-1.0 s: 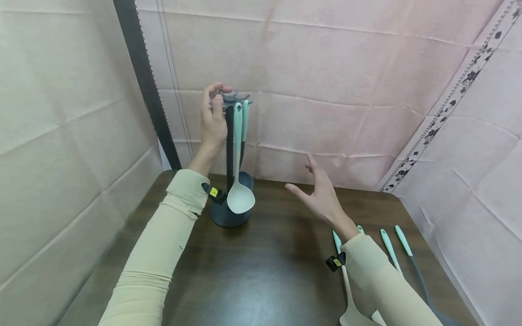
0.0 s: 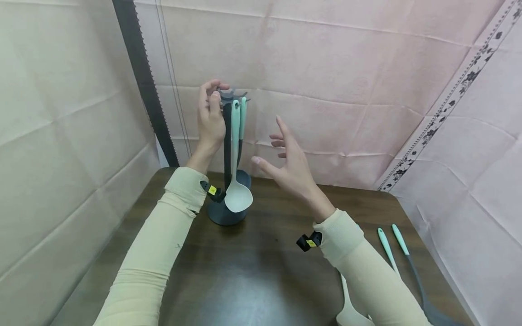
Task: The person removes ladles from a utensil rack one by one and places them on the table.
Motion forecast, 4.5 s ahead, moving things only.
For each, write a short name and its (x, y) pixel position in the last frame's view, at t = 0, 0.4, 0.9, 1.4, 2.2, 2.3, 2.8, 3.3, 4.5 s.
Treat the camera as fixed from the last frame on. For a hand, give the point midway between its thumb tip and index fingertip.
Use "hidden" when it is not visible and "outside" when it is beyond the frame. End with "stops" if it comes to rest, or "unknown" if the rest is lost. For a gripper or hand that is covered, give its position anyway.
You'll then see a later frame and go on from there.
right hand: (264, 137) (257, 125) (245, 107) (234, 108) (227, 113) (228, 113) (228, 115) stops

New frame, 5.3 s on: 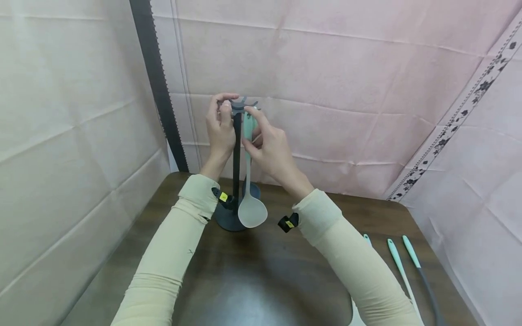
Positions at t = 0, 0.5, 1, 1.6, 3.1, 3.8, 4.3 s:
white ladle with mint handle: (249, 174) (248, 175) (247, 175) (251, 172) (288, 185) (296, 190) (302, 193)
right hand: (243, 124) (242, 125) (243, 124) (252, 123) (292, 137) (300, 142) (305, 144)

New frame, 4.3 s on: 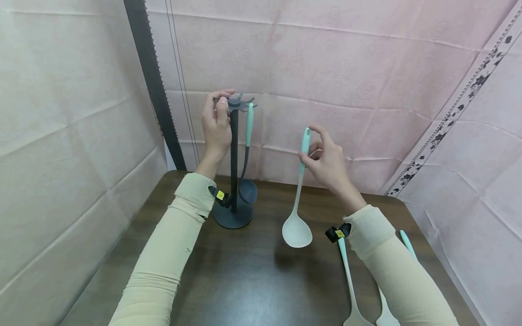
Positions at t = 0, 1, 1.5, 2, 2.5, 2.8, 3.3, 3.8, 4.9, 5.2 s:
white ladle with mint handle: (299, 189) (305, 200) (309, 204) (315, 216) (318, 228) (319, 236) (321, 244) (321, 253) (324, 270) (324, 273)
right hand: (302, 140) (307, 151) (309, 154) (314, 164) (315, 176) (316, 184) (315, 192) (316, 200) (318, 217) (317, 219)

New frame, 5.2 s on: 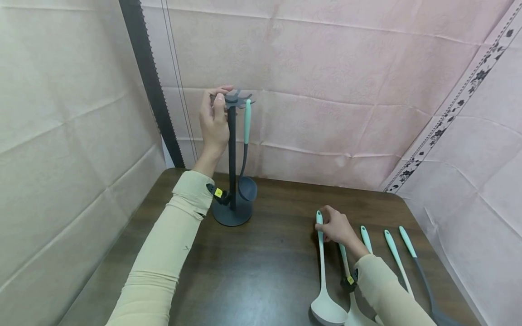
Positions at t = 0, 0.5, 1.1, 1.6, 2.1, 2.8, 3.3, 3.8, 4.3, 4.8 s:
left hand: (222, 94) (222, 94) (223, 94) (222, 94) (222, 93) (218, 85) (223, 93) stops
right hand: (316, 217) (315, 223) (314, 226) (314, 226) (314, 226) (314, 227) (314, 227) (314, 227) (314, 226) (313, 213)

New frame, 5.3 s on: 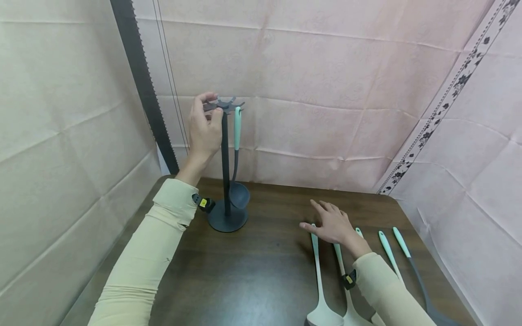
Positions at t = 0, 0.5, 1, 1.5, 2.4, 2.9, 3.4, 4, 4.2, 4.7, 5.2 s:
right hand: (305, 211) (305, 205) (303, 191) (302, 173) (279, 143) (259, 119) (244, 115) (234, 117) stops

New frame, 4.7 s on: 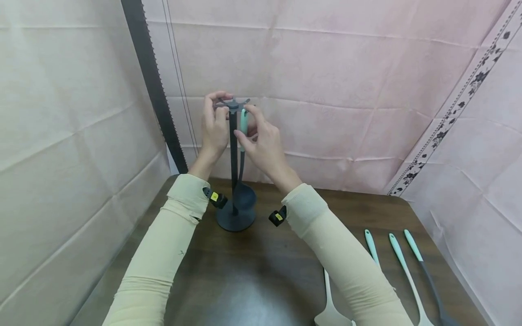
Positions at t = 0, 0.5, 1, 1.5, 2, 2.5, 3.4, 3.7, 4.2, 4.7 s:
dark gray ladle with mint handle: (242, 162) (243, 162) (246, 164) (246, 163) (254, 164) (261, 166) (274, 179) (278, 183) (279, 193) (282, 205)
right hand: (239, 119) (240, 119) (241, 119) (244, 116) (253, 115) (262, 119) (278, 130) (282, 135) (283, 144) (284, 153)

